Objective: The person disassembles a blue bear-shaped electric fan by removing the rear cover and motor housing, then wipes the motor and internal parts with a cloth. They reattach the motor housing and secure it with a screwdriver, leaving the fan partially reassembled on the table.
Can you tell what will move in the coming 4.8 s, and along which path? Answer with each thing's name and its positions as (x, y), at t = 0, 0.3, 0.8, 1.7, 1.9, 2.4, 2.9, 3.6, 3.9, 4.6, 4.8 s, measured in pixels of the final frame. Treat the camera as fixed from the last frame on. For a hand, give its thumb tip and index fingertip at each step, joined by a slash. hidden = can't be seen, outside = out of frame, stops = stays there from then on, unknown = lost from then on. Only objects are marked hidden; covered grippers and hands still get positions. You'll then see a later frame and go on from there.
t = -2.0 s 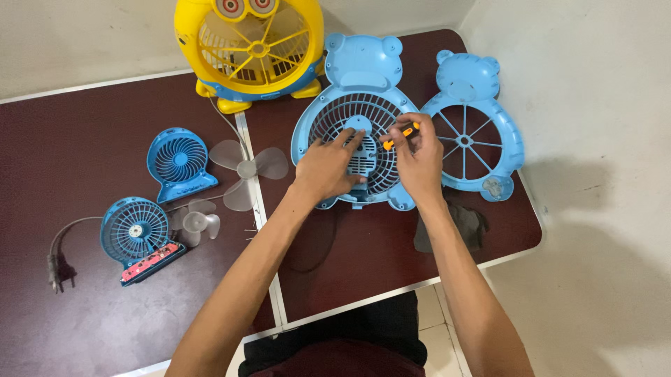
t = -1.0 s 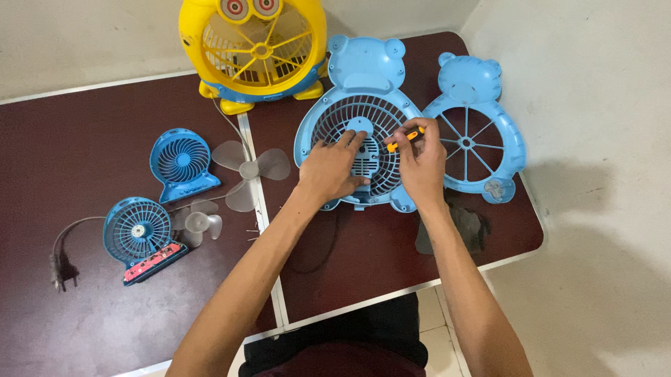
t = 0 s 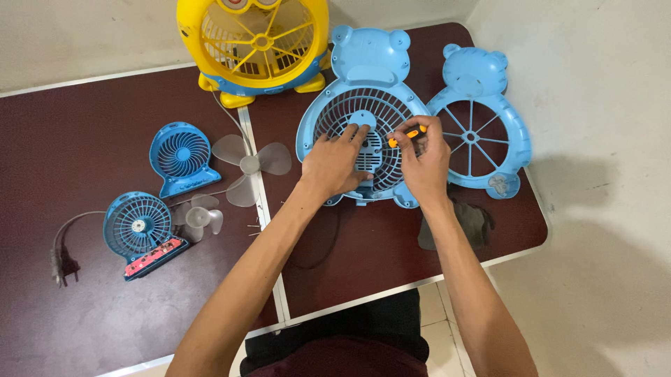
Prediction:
orange and black screwdriver: (404, 137) (397, 140) (389, 139) (386, 142) (392, 140) (386, 140) (391, 139) (386, 139) (384, 137) (383, 142) (388, 140)
right hand: (394, 131)/(406, 125) (384, 139)/(397, 129) (377, 146)/(379, 127) (381, 142)/(382, 129) (388, 136)/(388, 117) (385, 137)/(385, 119) (388, 133)/(391, 117) (382, 140)/(394, 109) (381, 134)/(379, 117) (384, 132)/(379, 106) (372, 145)/(377, 126)

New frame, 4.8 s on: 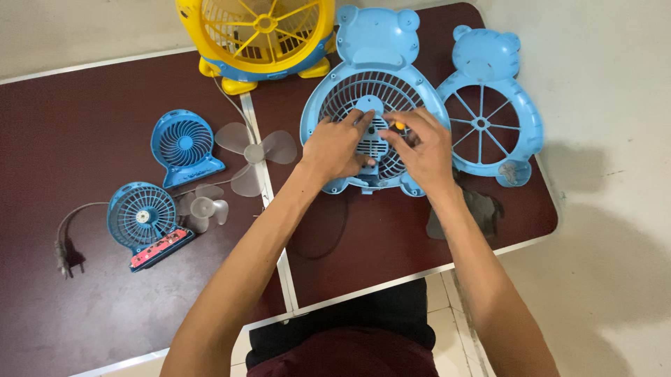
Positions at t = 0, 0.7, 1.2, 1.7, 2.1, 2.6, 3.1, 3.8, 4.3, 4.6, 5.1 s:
right hand: (379, 133)/(384, 113) (389, 125)/(390, 101) (384, 132)/(392, 110) (379, 134)/(396, 123) (394, 125)/(390, 106) (396, 123)/(393, 90) (386, 129)/(391, 107) (384, 132)/(390, 117) (396, 127)/(391, 106) (390, 125)/(407, 109) (384, 131)/(392, 116)

